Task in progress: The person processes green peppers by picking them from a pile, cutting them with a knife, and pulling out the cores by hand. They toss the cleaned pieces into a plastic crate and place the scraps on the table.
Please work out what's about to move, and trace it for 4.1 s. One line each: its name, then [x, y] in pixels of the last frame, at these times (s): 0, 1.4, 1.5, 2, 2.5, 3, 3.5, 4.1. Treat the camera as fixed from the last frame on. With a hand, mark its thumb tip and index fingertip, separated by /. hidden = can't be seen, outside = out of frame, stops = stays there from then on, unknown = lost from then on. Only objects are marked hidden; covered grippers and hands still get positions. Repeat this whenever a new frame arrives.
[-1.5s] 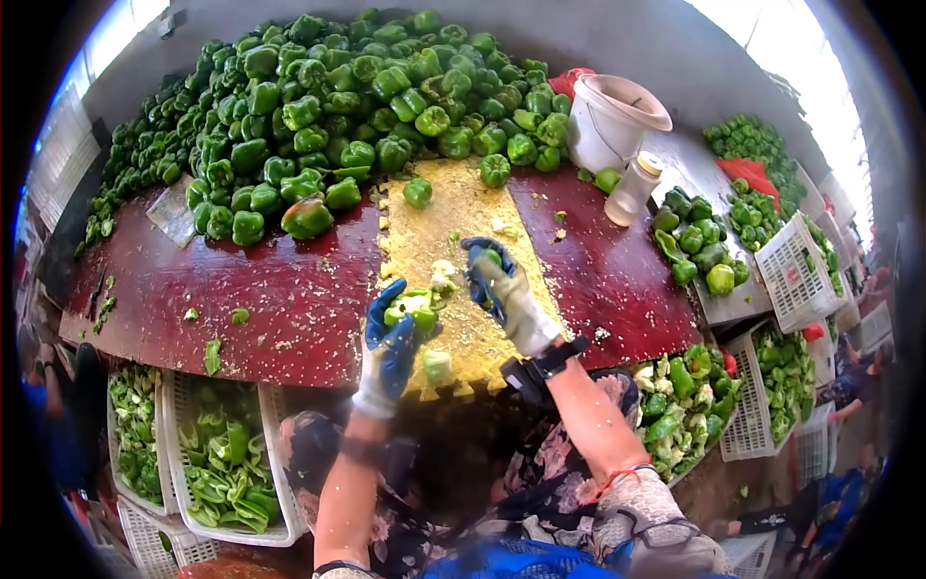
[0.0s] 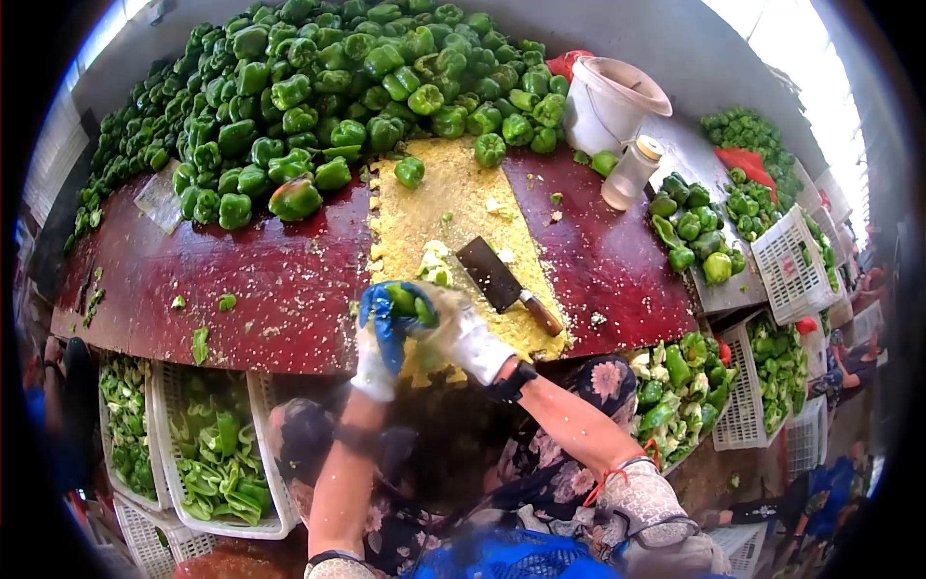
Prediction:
green bell pepper: [234, 210] [234, 210] [234, 210] [234, 210] [234, 210] [279, 202] [408, 214] [408, 214]
large green pepper with orange patch: [295, 200] [295, 200] [295, 200] [295, 200] [295, 200] [318, 195] [446, 183] [446, 183]
small light green pepper: [333, 174] [333, 174] [333, 174] [333, 174] [333, 174] [333, 174] [356, 171] [356, 171]
flat green pepper strip: [200, 345] [238, 326] [240, 325] [424, 320] [424, 320] [424, 320] [420, 323] [423, 288]
small green pepper scrap: [227, 301] [227, 301] [227, 301] [227, 301] [344, 295] [350, 294] [350, 294] hidden
small white-green pepper scrap: [178, 303] [178, 303] [178, 303] [258, 291] [379, 277] [412, 280] [412, 280] hidden
left hand: [374, 291]/[390, 281] [205, 327]/[182, 320] [247, 326]/[222, 308] [184, 289]/[172, 284] [319, 249]/[300, 221] [287, 187]/[275, 180] [363, 206]/[354, 184] [388, 311]/[352, 278]
right hand: [410, 311]/[417, 267] [528, 274]/[527, 253] [525, 275]/[526, 252] [523, 279]/[528, 253] [522, 284]/[527, 253] [514, 290]/[522, 252] [446, 362]/[428, 326] [522, 313]/[529, 278]

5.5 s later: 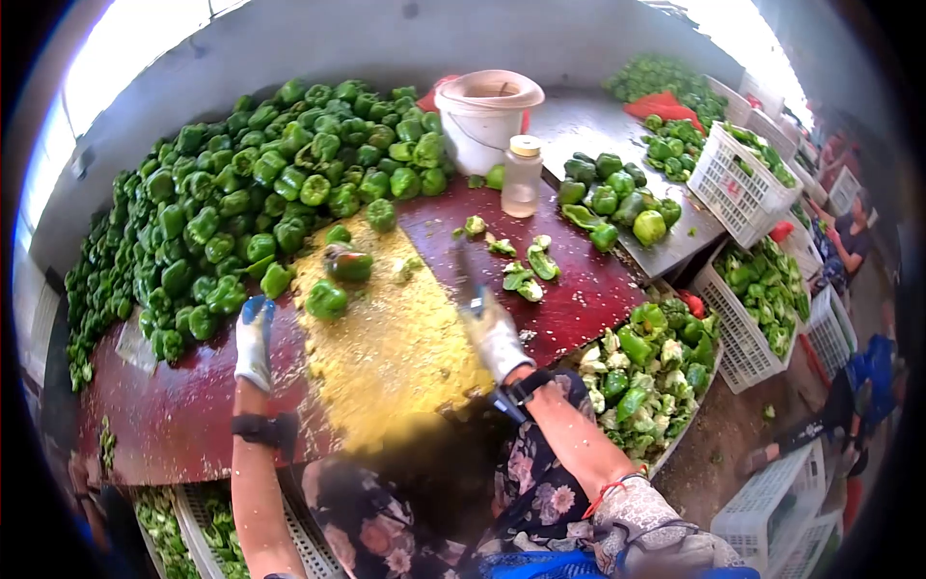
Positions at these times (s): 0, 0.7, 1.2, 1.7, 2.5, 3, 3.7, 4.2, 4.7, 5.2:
cleaver with wooden handle: [467, 275] [443, 261] [372, 289] [377, 335] [420, 314] stops
green bell pepper: [327, 300] [347, 316] [362, 341] [356, 349] [357, 373] [358, 366] [365, 363] [374, 373] [370, 321] [372, 375]
left hand: [269, 301]/[264, 292] [350, 306]/[336, 302] [287, 346]/[284, 341] [366, 342]/[343, 336] [323, 352]/[360, 339] [351, 357]/[355, 329] [347, 341]/[355, 323] [343, 349]/[362, 340] [352, 295]/[350, 290] [350, 349]/[368, 330]
right hand: [461, 307]/[485, 283] [447, 295]/[457, 280] [411, 335]/[408, 303] [407, 361]/[402, 332] [385, 367]/[366, 331] [379, 376]/[381, 331] [371, 376]/[367, 332] [381, 384]/[385, 355] [410, 296]/[409, 281] [384, 373]/[381, 346]

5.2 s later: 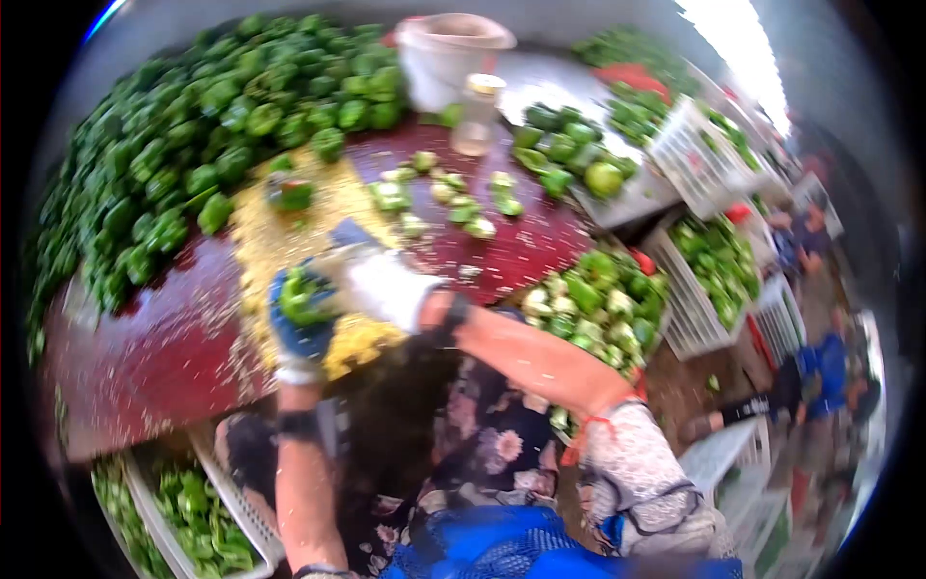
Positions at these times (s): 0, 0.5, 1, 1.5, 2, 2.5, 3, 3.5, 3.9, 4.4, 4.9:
green bell pepper: [304, 297] [310, 318] [297, 313] [285, 299] [276, 274] [275, 282] [275, 301] [263, 284] [158, 336] hidden hidden
large green pepper with orange patch: [289, 193] [289, 193] [289, 193] [289, 193] [289, 193] [289, 193] [289, 193] [289, 193] [289, 193] [286, 190] [271, 209]
left hand: [284, 275]/[304, 255] [302, 301]/[306, 283] [264, 288]/[289, 271] [249, 284]/[273, 277] [213, 297]/[227, 289] [216, 312]/[229, 305] [212, 310]/[225, 301] [208, 317]/[220, 306] [203, 329]/[212, 315] [205, 322]/[215, 308] [220, 304]/[229, 293]
right hand: [317, 298]/[316, 269] [324, 320]/[314, 309] [347, 292]/[328, 254] [312, 296]/[315, 271] [306, 271]/[302, 263] [302, 296]/[295, 270] [297, 286]/[299, 283] [290, 269]/[290, 267] [193, 331]/[188, 323] [261, 212]/[283, 172] [287, 222]/[292, 196]

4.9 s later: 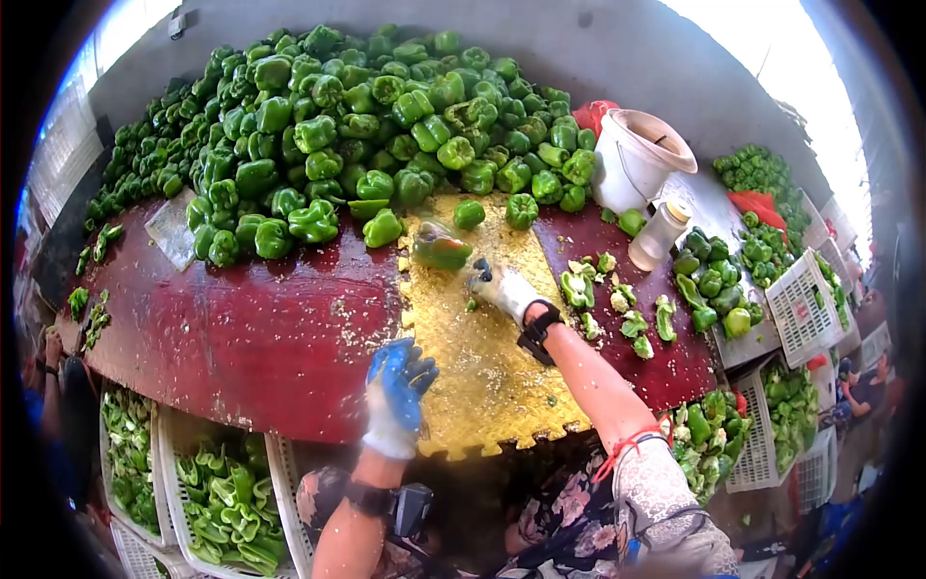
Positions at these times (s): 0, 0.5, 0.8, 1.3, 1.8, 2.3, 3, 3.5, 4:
cleaver with wooden handle: [544, 334] [544, 334] [544, 334] [544, 325] [545, 316] [473, 333] [519, 337] stops
large green pepper with orange patch: [441, 249] [419, 246] [479, 308] [443, 331] [440, 334] [436, 334] [431, 363] [464, 351] [450, 383]
left hand: [396, 348]/[405, 338] [397, 346]/[403, 336] [453, 362]/[427, 332] [457, 337]/[434, 309] [443, 326]/[424, 309] [440, 339]/[419, 323] [414, 342]/[404, 326] [439, 344]/[439, 334] [444, 353]/[450, 333]
right hand: [473, 279]/[481, 252] [412, 262]/[420, 216] [464, 288]/[467, 286] [522, 326]/[531, 317] [566, 355]/[566, 331] [501, 355]/[490, 324] [543, 355]/[549, 324] [478, 374]/[489, 337] [470, 417]/[470, 344]

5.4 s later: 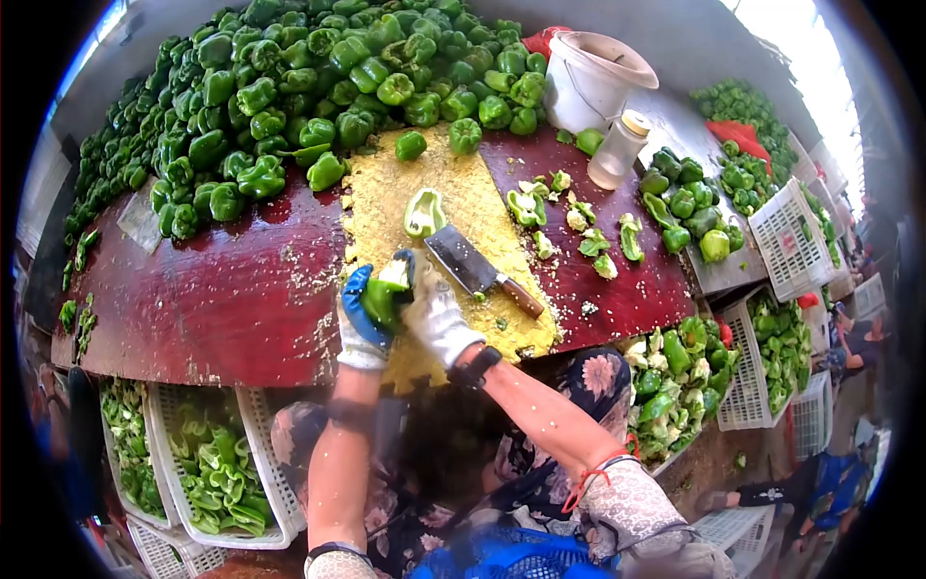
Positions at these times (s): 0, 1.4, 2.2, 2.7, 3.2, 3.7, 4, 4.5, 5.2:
cleaver with wooden handle: [466, 261] [466, 261] [466, 261] [466, 261] [466, 261] [466, 261] [466, 261] [466, 261] [432, 270]
small light green pepper: [326, 171] [326, 171] [326, 171] [340, 221] [382, 284] [392, 293] [373, 297] [397, 299] [398, 301]
left hand: [360, 269]/[373, 258] [317, 300]/[322, 290] [309, 285]/[317, 273] [325, 282]/[310, 264] [395, 305]/[358, 268] [395, 311]/[376, 279] [381, 306]/[370, 293] [395, 315]/[371, 272] [403, 323]/[371, 285]
right hand: [399, 297]/[414, 252] [111, 485]/[96, 435] [324, 184]/[322, 146] [316, 236]/[328, 199] [360, 308]/[365, 265] [382, 279]/[392, 270] [361, 270]/[379, 271] [427, 276]/[451, 240] [470, 323]/[488, 268]

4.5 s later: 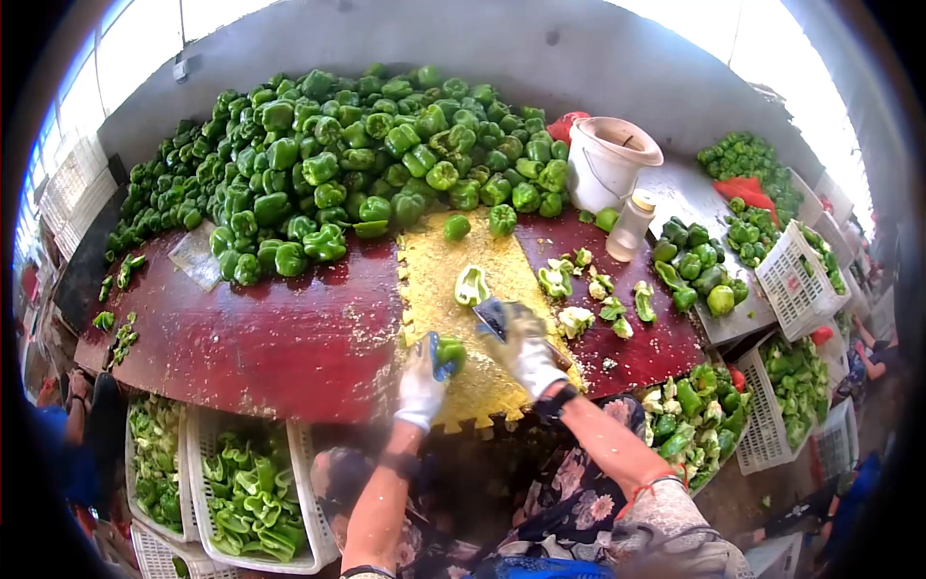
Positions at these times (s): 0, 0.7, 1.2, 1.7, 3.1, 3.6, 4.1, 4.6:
cleaver with wooden handle: [492, 318] [481, 329] [448, 343] [478, 357] stops
small light green pepper: [449, 355] [451, 356] [441, 354] [426, 349] [425, 375] hidden hidden hidden
left hand: [448, 367]/[430, 330] [455, 373]/[430, 341] [453, 363]/[422, 333] [431, 344]/[420, 328] [412, 340]/[426, 331] [437, 332]/[450, 329] unknown
right hand: [478, 334]/[496, 306] [513, 370]/[526, 328] [487, 377]/[478, 346] [500, 380]/[510, 352] [436, 383]/[424, 354] [444, 401]/[433, 377] unknown

